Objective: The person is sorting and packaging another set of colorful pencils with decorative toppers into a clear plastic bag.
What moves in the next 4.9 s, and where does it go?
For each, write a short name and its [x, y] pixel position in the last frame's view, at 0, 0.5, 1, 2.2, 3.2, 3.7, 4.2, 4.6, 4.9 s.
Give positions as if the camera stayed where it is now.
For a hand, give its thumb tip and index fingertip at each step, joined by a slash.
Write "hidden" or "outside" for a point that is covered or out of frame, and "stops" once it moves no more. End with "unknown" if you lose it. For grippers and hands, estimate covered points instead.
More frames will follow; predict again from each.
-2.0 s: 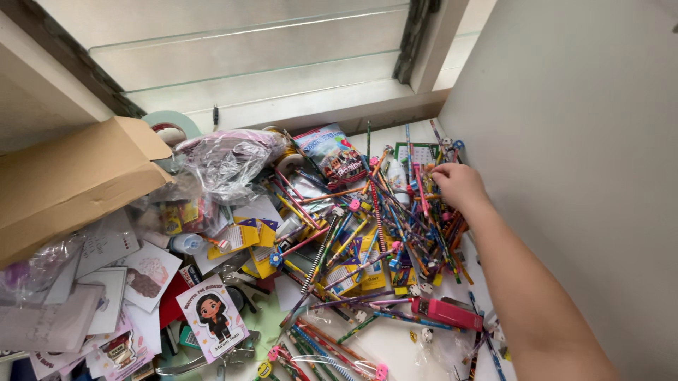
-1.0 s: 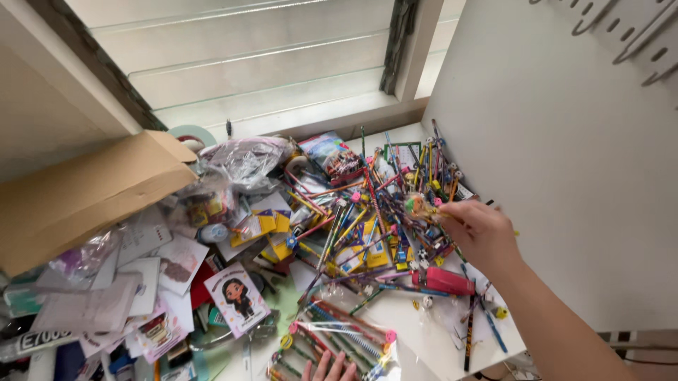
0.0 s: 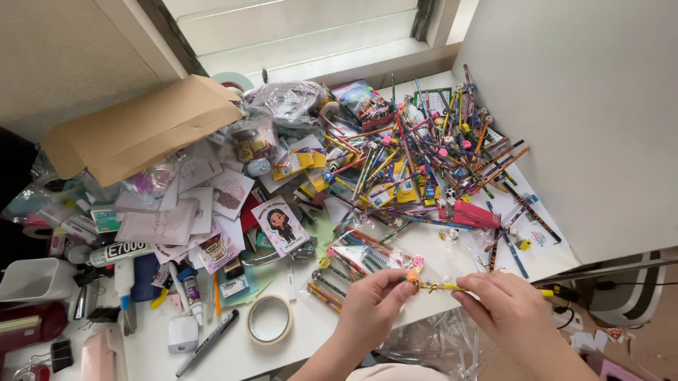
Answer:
yellow pencil: [466, 288] [443, 316] [544, 332] [540, 238] [514, 262] [509, 276] [519, 270] [511, 268] [516, 264]
orange pumpkin pencil topper: [412, 277] [406, 302] [417, 261] [469, 263] [469, 268] [463, 265] [463, 270] [466, 270] [476, 265]
left hand: [413, 293]/[419, 286] [432, 315]/[423, 315] [415, 252]/[424, 257] [469, 264]/[469, 265] [467, 272]/[463, 268] [452, 268]/[451, 268] [456, 273]/[453, 275] [457, 264]/[450, 260] [469, 259]/[469, 257]
right hand: [458, 301]/[463, 290] [453, 331]/[448, 319] [553, 354]/[544, 343] [533, 249]/[535, 246] [486, 275]/[487, 271] [484, 284]/[487, 286] [489, 278]/[491, 270] [483, 278]/[492, 269] [484, 278]/[498, 262]

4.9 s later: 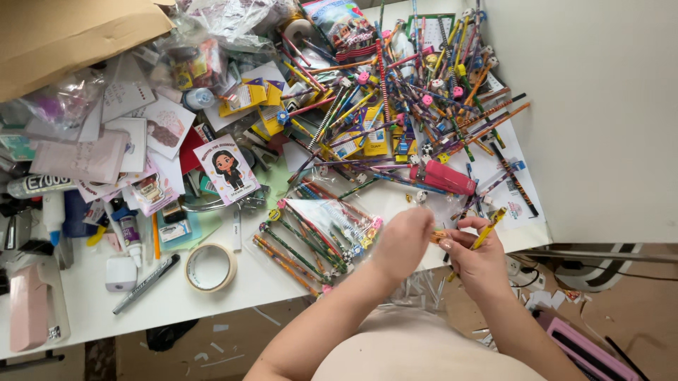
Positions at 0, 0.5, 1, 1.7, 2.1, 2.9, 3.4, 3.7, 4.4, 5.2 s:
yellow pencil: [481, 238] [483, 243] [521, 248] [445, 265] [361, 337] outside outside [490, 378] [427, 332] [336, 259]
orange pumpkin pencil topper: [438, 235] [450, 233] [479, 232] [422, 245] [342, 302] outside [417, 325] [458, 314] [380, 271] hidden
left hand: [430, 228]/[430, 226] [440, 235]/[438, 233] [406, 211]/[406, 213] [418, 258]/[420, 244] [335, 326]/[338, 304] outside outside/[403, 358] [416, 358]/[431, 348] [403, 327]/[412, 316] [414, 370]/[420, 349]
right hand: [444, 249]/[462, 234] [455, 251]/[501, 210] [481, 242]/[522, 214] [461, 281]/[453, 267] [388, 340]/[380, 326] outside outside outside [454, 346]/[443, 342] [362, 274]/[361, 288]

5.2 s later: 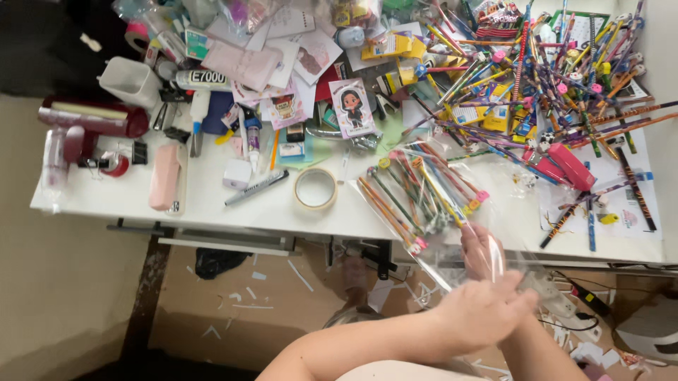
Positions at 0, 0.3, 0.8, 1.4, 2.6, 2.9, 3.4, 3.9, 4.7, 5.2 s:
yellow pencil topper: hidden hidden hidden hidden hidden hidden hidden [531, 119] [444, 173] [431, 172]
left hand: [522, 321]/[529, 305] [507, 309]/[521, 287] [438, 220]/[437, 184] [435, 230]/[447, 195] unknown
right hand: [466, 231]/[459, 246] [463, 236]/[464, 227] [458, 239]/[466, 233] [459, 249]/[462, 235] [579, 95]/[571, 97] [583, 91]/[583, 89] [605, 95]/[592, 89] [550, 129]/[547, 115] [574, 82]/[571, 90] [570, 87]/[574, 89]

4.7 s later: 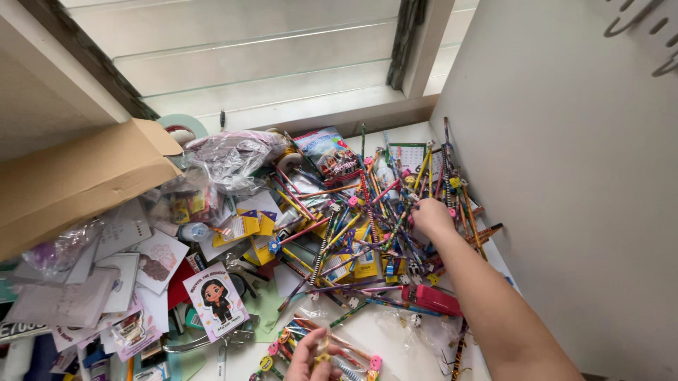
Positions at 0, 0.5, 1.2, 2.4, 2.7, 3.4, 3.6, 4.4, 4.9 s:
blue and green pencils: hidden [401, 212] [488, 204] [425, 363] [461, 355] [414, 344] [440, 329] outside outside
yellow pencil topper: [322, 351] [304, 364] [343, 328] hidden hidden outside [295, 371] outside outside
left hand: [330, 370]/[326, 337] outside/[319, 350] [327, 314]/[350, 308] [371, 352]/[376, 357] [371, 341]/[380, 351] [355, 380]/[357, 377] [289, 365]/[297, 370] outside outside
right hand: [414, 216]/[417, 219] [411, 226]/[413, 229] [471, 220]/[469, 216] outside/[424, 375] outside/[437, 369] [400, 366]/[400, 363] [422, 347]/[424, 352] outside outside

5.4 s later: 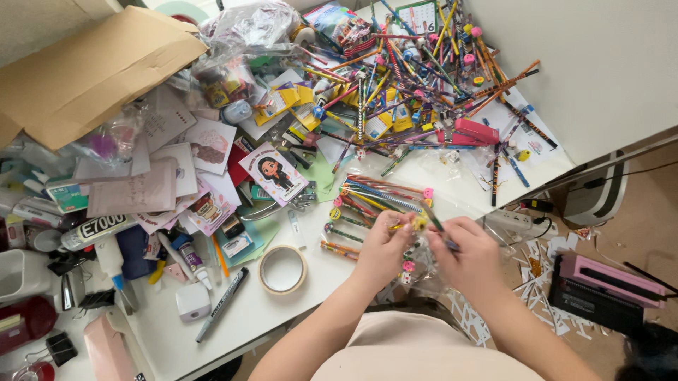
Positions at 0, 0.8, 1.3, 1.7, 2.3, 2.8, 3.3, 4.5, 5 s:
blue and green pencils: [443, 233] [558, 232] [580, 217] [582, 210] [571, 204] [556, 202] [510, 188] [509, 186] [495, 168]
yellow pencil topper: [420, 223] [545, 221] [566, 211] hidden hidden hidden hidden hidden hidden
yellow pencil topper in clear wrapper: hidden hidden [513, 194] [546, 199] [543, 211] [508, 188] [467, 170] [471, 200] [464, 182]
left hand: [409, 231]/[408, 229] [462, 153]/[457, 152] [496, 191]/[509, 185] [537, 215]/[539, 214] [548, 228]/[539, 216] [510, 212]/[510, 214] [463, 195]/[465, 198] [466, 203]/[464, 198] [467, 198]/[466, 203]
right hand: [435, 240]/[434, 235] [550, 213]/[536, 206] [568, 206]/[548, 200] [547, 225]/[549, 218] [548, 224]/[549, 223] [530, 220]/[525, 216] [484, 202]/[484, 203] [482, 201]/[486, 202] [479, 186]/[476, 186]

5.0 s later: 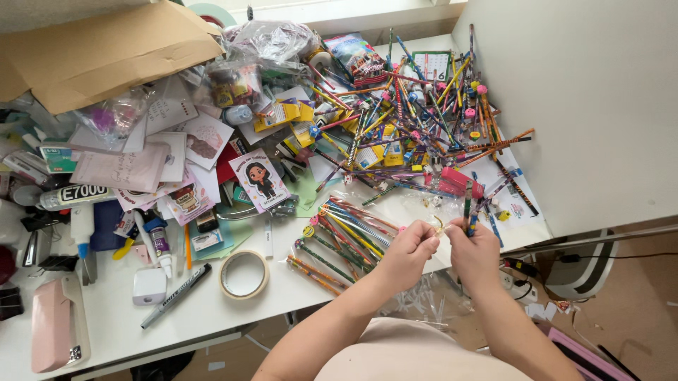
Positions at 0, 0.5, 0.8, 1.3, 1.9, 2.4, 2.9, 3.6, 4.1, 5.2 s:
blue and green pencils: [469, 220] [456, 245] [439, 246] [438, 257] [490, 233] [481, 226] [445, 242] [501, 200] [471, 248] [488, 250]
yellow pencil topper in clear wrapper: [438, 226] [413, 242] [411, 229] [420, 234] [430, 236] [443, 232] [416, 251] [417, 249] [418, 247] [439, 258]
left hand: [436, 242]/[435, 248] [418, 233]/[412, 224] [421, 232]/[415, 220] [422, 221]/[419, 211] [440, 247]/[441, 238] [435, 252]/[439, 232] [430, 255]/[433, 243] [417, 265]/[416, 263] [432, 264]/[414, 247] [433, 253]/[427, 249]
right hand: [451, 234]/[449, 234] [438, 259]/[433, 246] [430, 252]/[430, 247] [429, 262]/[429, 267] [454, 248]/[452, 248] [459, 236]/[459, 233] [437, 249]/[439, 248] [489, 211]/[489, 210] [444, 267]/[444, 262] [465, 268]/[464, 270]

